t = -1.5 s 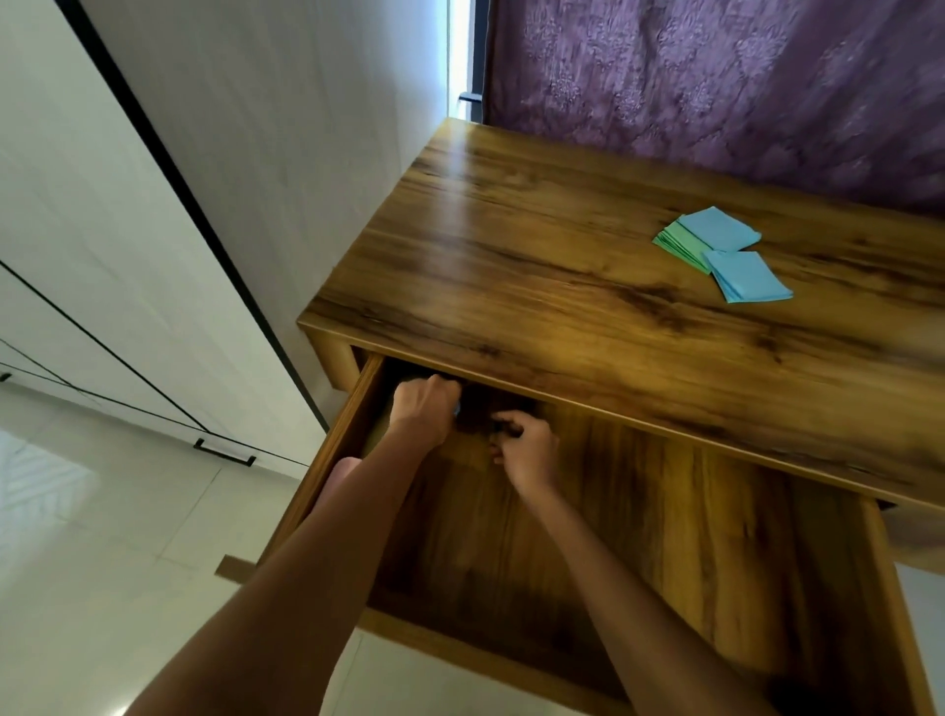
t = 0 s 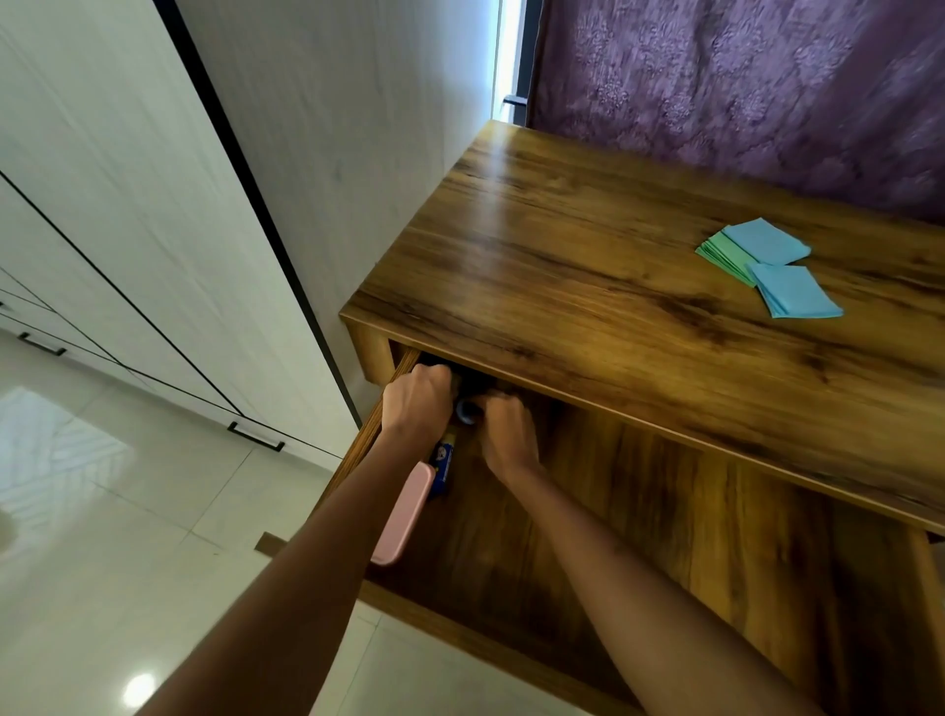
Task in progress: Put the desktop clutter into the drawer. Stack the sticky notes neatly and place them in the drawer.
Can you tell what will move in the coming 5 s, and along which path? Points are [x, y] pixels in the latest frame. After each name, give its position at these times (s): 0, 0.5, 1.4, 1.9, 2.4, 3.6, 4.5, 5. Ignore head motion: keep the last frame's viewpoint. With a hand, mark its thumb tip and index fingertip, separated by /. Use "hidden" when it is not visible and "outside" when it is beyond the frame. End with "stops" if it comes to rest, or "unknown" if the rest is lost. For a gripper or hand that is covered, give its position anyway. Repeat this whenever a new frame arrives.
blue sticky note pad: [794, 291] [794, 291] [794, 291] [792, 291] [784, 300] [679, 281] [673, 280] [632, 284]
blue sticky note pad: [766, 241] [766, 241] [766, 241] [766, 241] [766, 241] [767, 240] [761, 239] [661, 284]
left hand: [445, 381]/[443, 388] [454, 380]/[459, 381] [769, 284]/[761, 286] [769, 278]/[759, 271] [761, 290]/[740, 292] [656, 273]/[635, 275] [652, 275]/[632, 277] [632, 282]/[625, 284]
right hand: [480, 416]/[469, 395] [490, 420]/[494, 390] [838, 312]/[831, 314] [794, 301]/[819, 301] [806, 305]/[832, 307] [773, 253]/[781, 243] [776, 267]/[778, 241] [650, 305]/[654, 279]

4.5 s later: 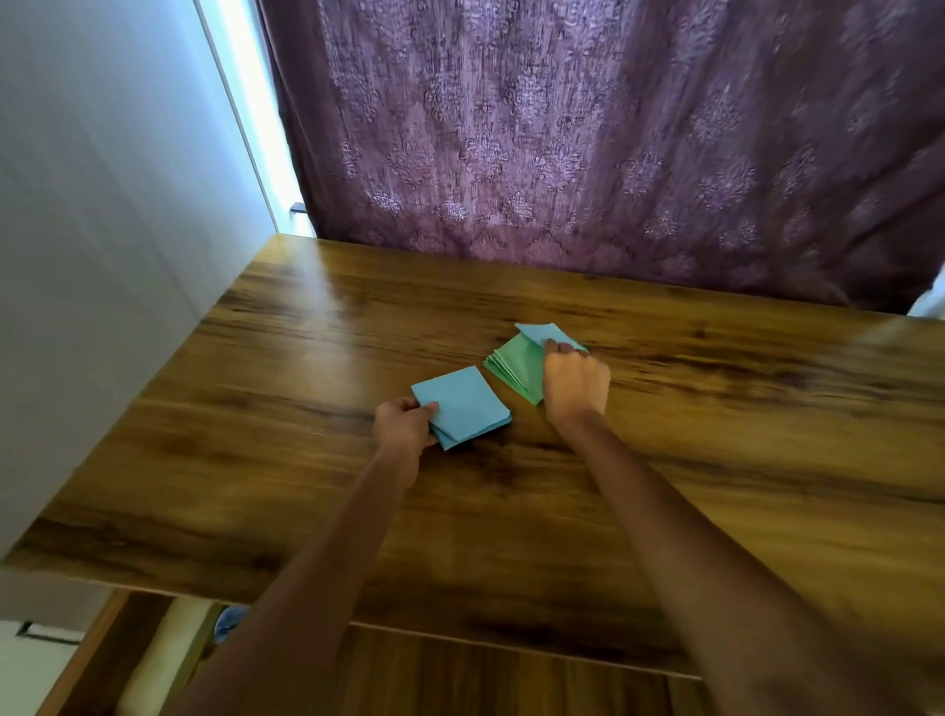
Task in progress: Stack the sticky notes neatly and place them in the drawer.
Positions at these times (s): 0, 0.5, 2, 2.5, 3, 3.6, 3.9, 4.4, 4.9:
blue sticky note pad: [462, 406] [412, 426] [445, 429] [444, 435] [441, 438] [441, 454] [421, 485] [287, 663] outside
blue sticky note pad: [551, 338] [452, 411] [443, 425] [444, 431] [444, 433] [443, 444] [425, 471] [312, 625] outside
green sticky note pad: [518, 366] [518, 366] [523, 373] [463, 385] [444, 436] [437, 462] [411, 506] outside outside
left hand: [435, 408]/[421, 407] [406, 428]/[408, 423] [415, 424]/[400, 423] [411, 428]/[402, 424] [416, 419]/[409, 421] [413, 447]/[405, 434] [385, 473]/[386, 461] [233, 657]/[238, 627] outside
right hand: [559, 377]/[557, 349] [428, 452]/[429, 421] [518, 377]/[560, 355] [483, 390]/[492, 383] [472, 416]/[493, 415] [470, 434]/[476, 435] [446, 469]/[454, 468] [321, 650]/[342, 631] outside

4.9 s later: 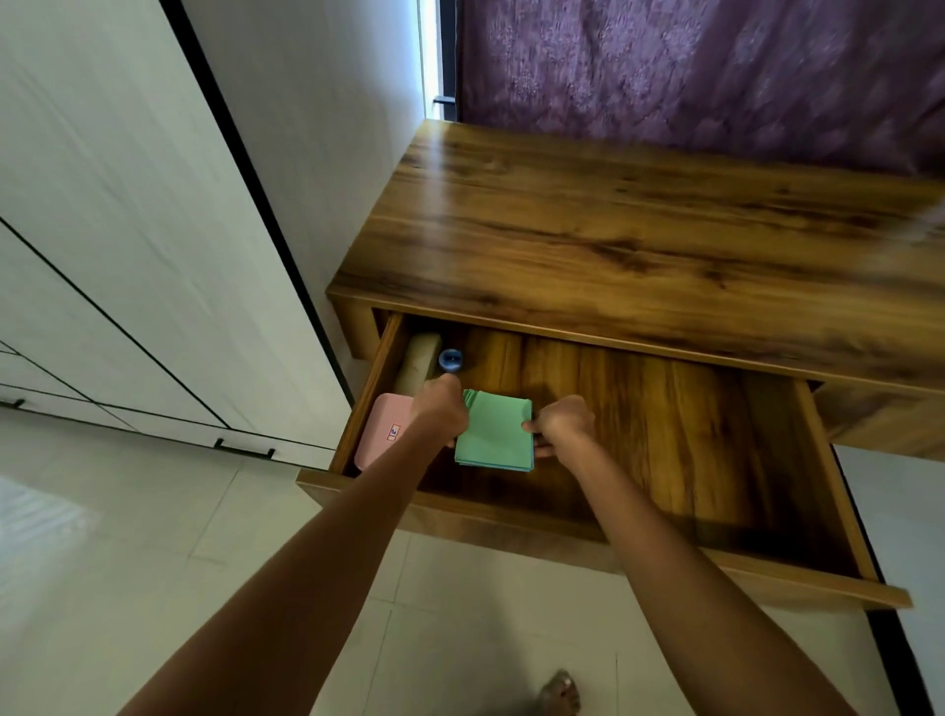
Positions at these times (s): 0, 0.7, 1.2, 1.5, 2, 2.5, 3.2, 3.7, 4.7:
green sticky note pad: [495, 431] [500, 466] [498, 471] [499, 482] [503, 513] [503, 513] [503, 513] hidden hidden
wooden drawer: [605, 450] [605, 450] [605, 450] [605, 450] [605, 450] [592, 451] [586, 394] [570, 367] [580, 360]
left hand: [463, 418]/[459, 408] [462, 439]/[452, 427] [470, 451]/[458, 430] [481, 449]/[467, 428] [529, 484]/[519, 463] [503, 523]/[518, 477] [522, 384]/[524, 300] [517, 340]/[522, 322] [557, 351]/[537, 297]
right hand: [526, 423]/[534, 419] [545, 450]/[535, 461] [543, 448]/[543, 451] [543, 440]/[544, 436] [523, 448]/[530, 447] [545, 544]/[538, 497] [557, 391]/[596, 313] [592, 385]/[592, 347] [596, 358]/[628, 309]

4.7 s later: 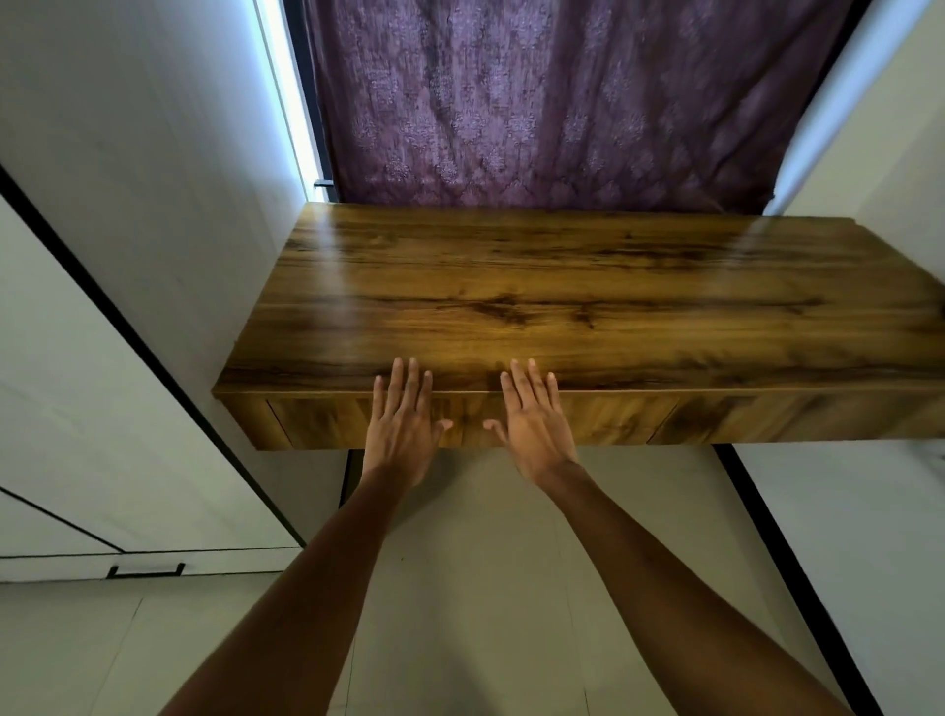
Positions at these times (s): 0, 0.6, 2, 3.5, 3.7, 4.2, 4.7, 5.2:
left hand: [449, 416]/[424, 368] [567, 430]/[554, 374] outside outside outside outside outside outside
right hand: [486, 415]/[507, 365] [615, 463]/[650, 413] outside outside outside outside outside outside

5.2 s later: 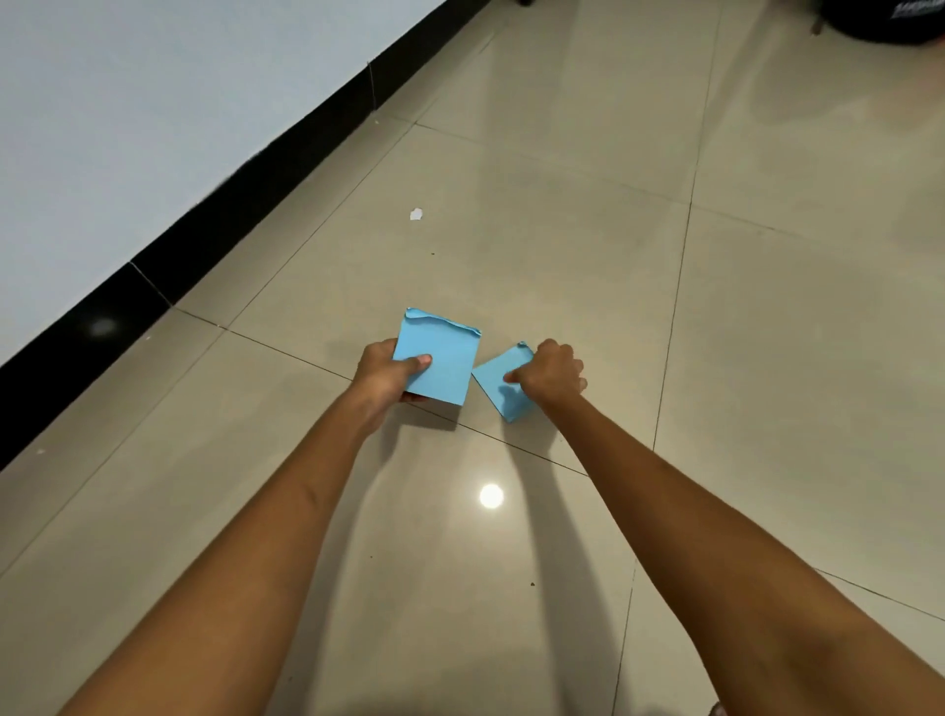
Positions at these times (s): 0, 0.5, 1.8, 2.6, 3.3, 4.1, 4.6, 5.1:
blue sticky note pad with curled edge: [436, 357] [463, 361] outside outside outside hidden hidden hidden
blue sticky note pad with curled corner: [508, 381] [523, 386] outside outside outside hidden hidden hidden
left hand: [428, 358]/[426, 346] [437, 355]/[445, 355] outside outside outside unknown
right hand: [506, 376]/[541, 355] [546, 387]/[548, 378] outside outside outside unknown

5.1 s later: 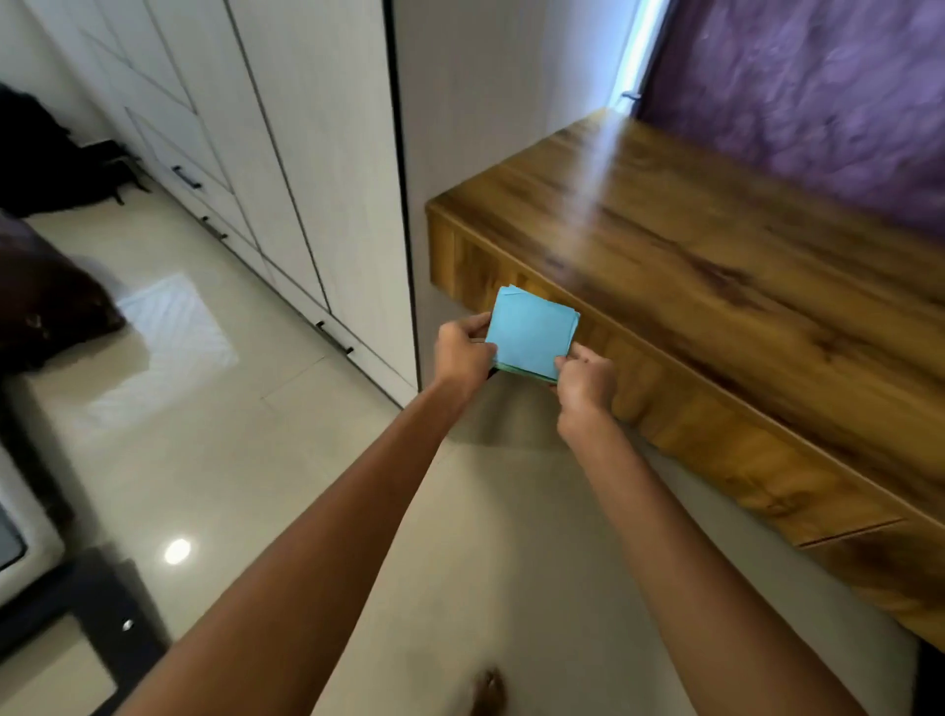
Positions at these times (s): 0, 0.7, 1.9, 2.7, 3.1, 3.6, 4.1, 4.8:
wooden drawer: [650, 402] [650, 402] [597, 359] [573, 382] [567, 408] [564, 447] [568, 433] [568, 433]
blue sticky note pad with curled edge: [532, 331] [599, 246] [587, 249] [587, 249] [587, 249] [587, 249] [587, 249] [594, 258]
blue sticky note pad with curled corner: [533, 334] [601, 250] [591, 254] stops
green sticky note pad: [524, 371] [590, 279] [576, 271] [576, 271] [576, 271] [576, 271] [576, 271] [581, 285]
left hand: [488, 357]/[499, 321] [564, 243]/[568, 233] [485, 295]/[511, 333] [428, 314]/[414, 333] [468, 339]/[472, 339] [475, 365]/[473, 361] [540, 239]/[541, 239] [573, 251]/[560, 236]
right hand: [559, 362]/[553, 347] [623, 267]/[627, 267] [614, 367]/[590, 374] [528, 362]/[585, 367] [518, 359]/[554, 388] [515, 404]/[528, 421] [605, 260]/[619, 263] [599, 262]/[632, 273]

